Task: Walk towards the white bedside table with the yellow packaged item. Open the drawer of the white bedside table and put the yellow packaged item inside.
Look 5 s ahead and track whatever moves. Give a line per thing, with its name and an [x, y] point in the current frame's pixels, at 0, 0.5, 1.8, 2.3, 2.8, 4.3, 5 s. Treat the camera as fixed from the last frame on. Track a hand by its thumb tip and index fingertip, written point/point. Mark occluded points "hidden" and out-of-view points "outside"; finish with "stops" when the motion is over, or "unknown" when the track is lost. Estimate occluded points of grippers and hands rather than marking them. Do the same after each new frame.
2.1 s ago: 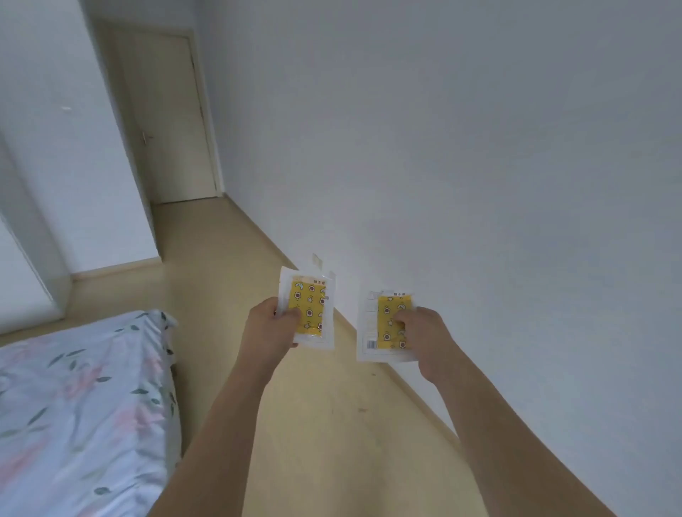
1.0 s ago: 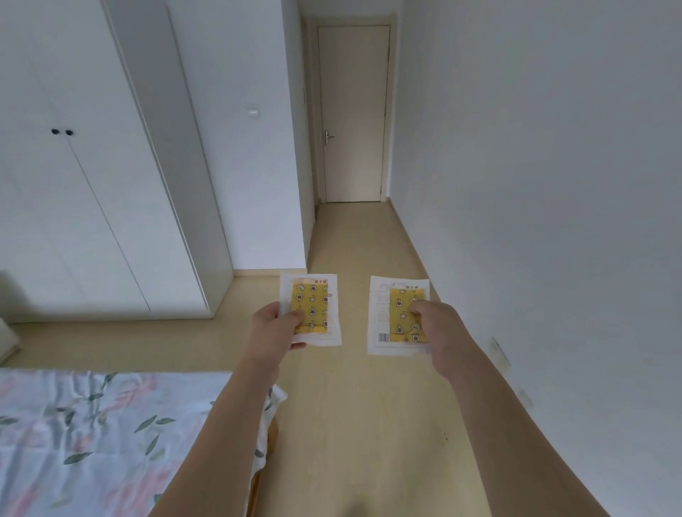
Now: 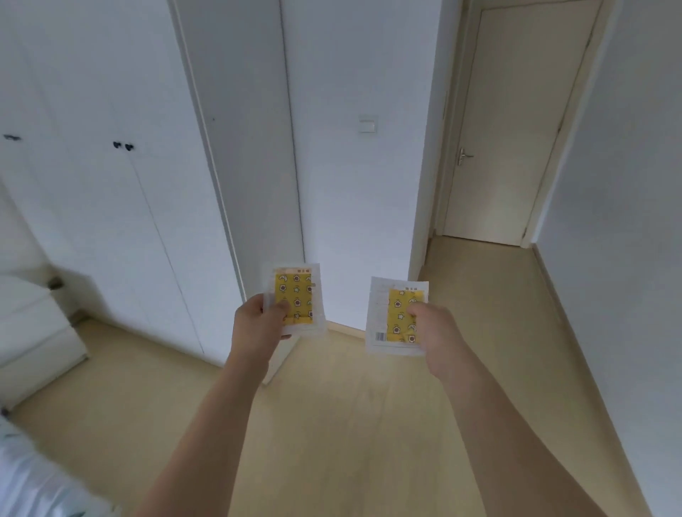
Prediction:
yellow packet in clear wrapper: [294, 300] [147, 265] outside outside outside stops
yellow packet in clear wrapper: [399, 316] [205, 253] outside outside outside stops
white top drawer: [26, 328] [26, 328] [26, 328] [26, 328] [26, 328] [13, 337] [36, 350]
left hand: [283, 306]/[293, 297] [137, 269]/[142, 263] outside outside outside outside [14, 339]/[16, 344]
right hand: [411, 315]/[399, 315] [212, 248]/[204, 250] outside outside [4, 299]/outside [14, 315]/[18, 317] [41, 325]/[43, 327]

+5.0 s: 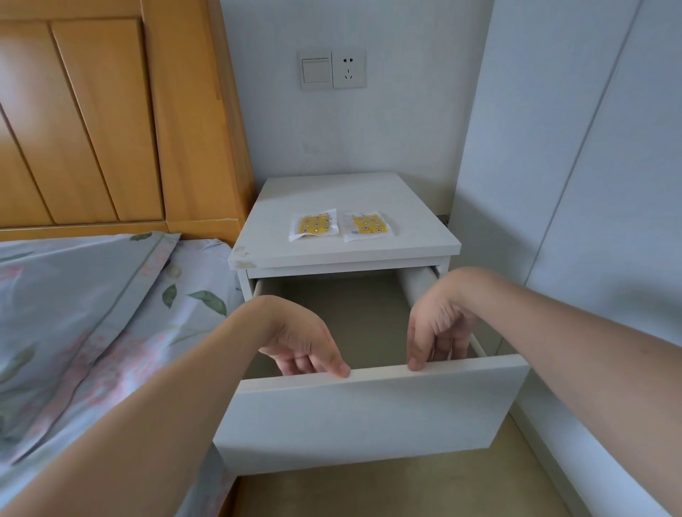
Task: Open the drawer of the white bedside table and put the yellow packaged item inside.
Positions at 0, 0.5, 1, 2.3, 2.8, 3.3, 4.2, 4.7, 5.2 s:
yellow packet in clear wrapper: [314, 225] [314, 225] [314, 225] [320, 242] [314, 254] [350, 373] [369, 424] [379, 425] [379, 425]
yellow packet in clear wrapper: [367, 224] [367, 224] [367, 224] [377, 244] [384, 278] [415, 387] [435, 425] stops
white top drawer: [368, 416] [374, 471] [372, 483] [385, 448] stops
left hand: [341, 378]/[338, 384] [347, 426]/[349, 427] [351, 428]/[358, 429] [314, 242]/[311, 227] [326, 251]/[318, 242] [346, 351]/[338, 352] [359, 410]/[359, 404] [359, 379]/[356, 382] outside

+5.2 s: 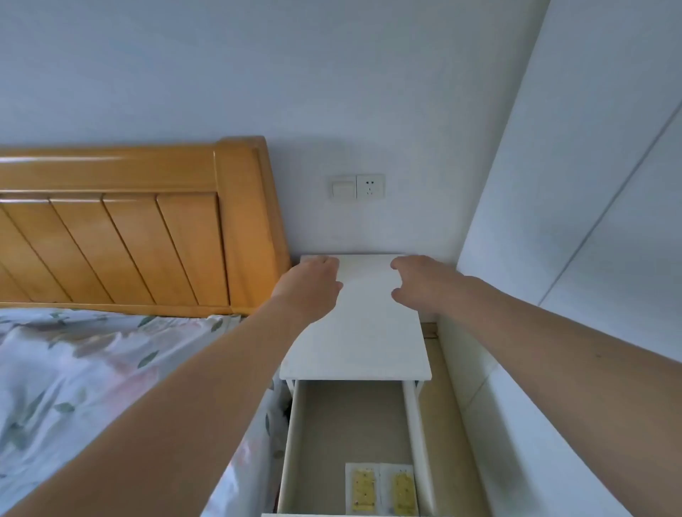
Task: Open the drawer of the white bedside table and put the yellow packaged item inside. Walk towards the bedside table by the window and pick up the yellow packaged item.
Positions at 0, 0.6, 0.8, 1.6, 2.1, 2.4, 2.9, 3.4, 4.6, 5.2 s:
left hand: [338, 277]/[332, 268] outside unknown
right hand: [398, 288]/[397, 272] [18, 168]/[8, 105] unknown

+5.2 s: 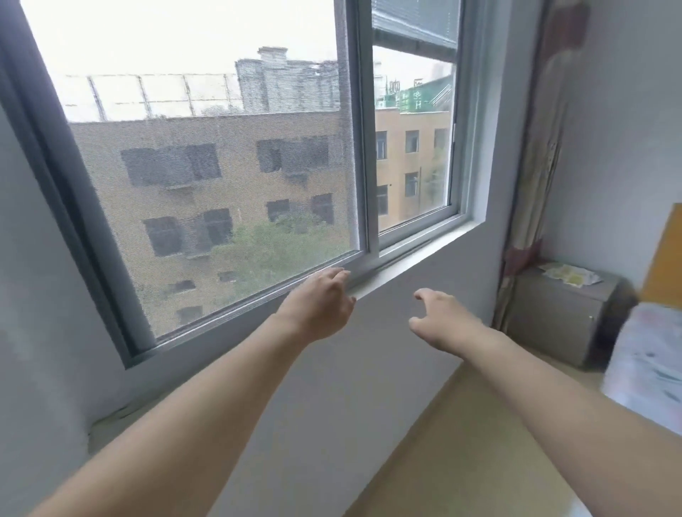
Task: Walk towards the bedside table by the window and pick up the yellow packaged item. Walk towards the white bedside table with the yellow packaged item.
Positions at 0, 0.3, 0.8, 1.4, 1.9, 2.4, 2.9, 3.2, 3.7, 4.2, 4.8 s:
yellow packet in clear wrapper: hidden hidden hidden [569, 273] [569, 273] [569, 273] [569, 272] [564, 267] [594, 219] outside outside
yellow packet in clear wrapper: hidden hidden [577, 281] [577, 281] [577, 281] [577, 281] [578, 280] [584, 274] [621, 220] outside outside
left hand: [353, 293]/[347, 268] [398, 239]/[395, 233] [491, 216]/[488, 214] [541, 200]/[536, 200] [568, 209]/[567, 212] [568, 252]/[566, 255] [570, 270]/[564, 271] [561, 264]/[562, 264] [590, 216]/[588, 218] outside outside
right hand: [414, 316]/[415, 290] [446, 260]/[453, 246] [529, 234]/[537, 227] [571, 215]/[579, 212] [600, 219]/[602, 222] [583, 264]/[589, 266] [576, 280]/[589, 282] [581, 274]/[583, 275] [620, 223]/[621, 222] outside outside

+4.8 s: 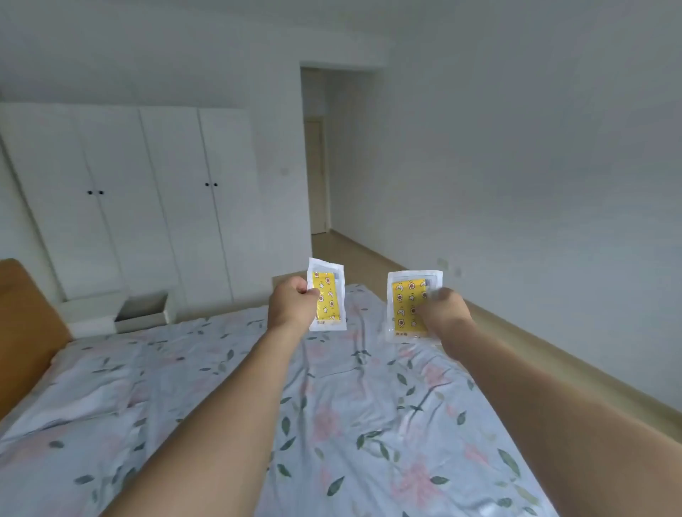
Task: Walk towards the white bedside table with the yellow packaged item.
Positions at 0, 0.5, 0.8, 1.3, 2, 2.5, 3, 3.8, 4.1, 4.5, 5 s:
yellow packet in clear wrapper: [326, 295] [614, 268] outside outside [582, 201] [504, 192] [460, 181] [384, 182] [359, 183] [322, 186] [273, 190]
yellow packet in clear wrapper: [411, 306] outside outside outside [614, 200] [530, 190] [475, 181] [396, 180] [368, 180] [328, 185] [280, 187]
left hand: [313, 292]/[313, 296] [600, 262]/[596, 264] [671, 235]/[666, 236] outside [576, 198]/[578, 198] [502, 190]/[503, 190] [458, 179]/[460, 179] [382, 180]/[383, 180] [357, 181]/[358, 181] [321, 185]/[323, 184] [273, 190]/[273, 189]
right hand: [426, 307]/[418, 303] outside outside outside [620, 201]/[613, 196] [532, 191]/[530, 188] [476, 181]/[474, 180] [396, 180]/[394, 179] [368, 181]/[367, 179] [328, 184]/[325, 184] [279, 187]/[277, 187]

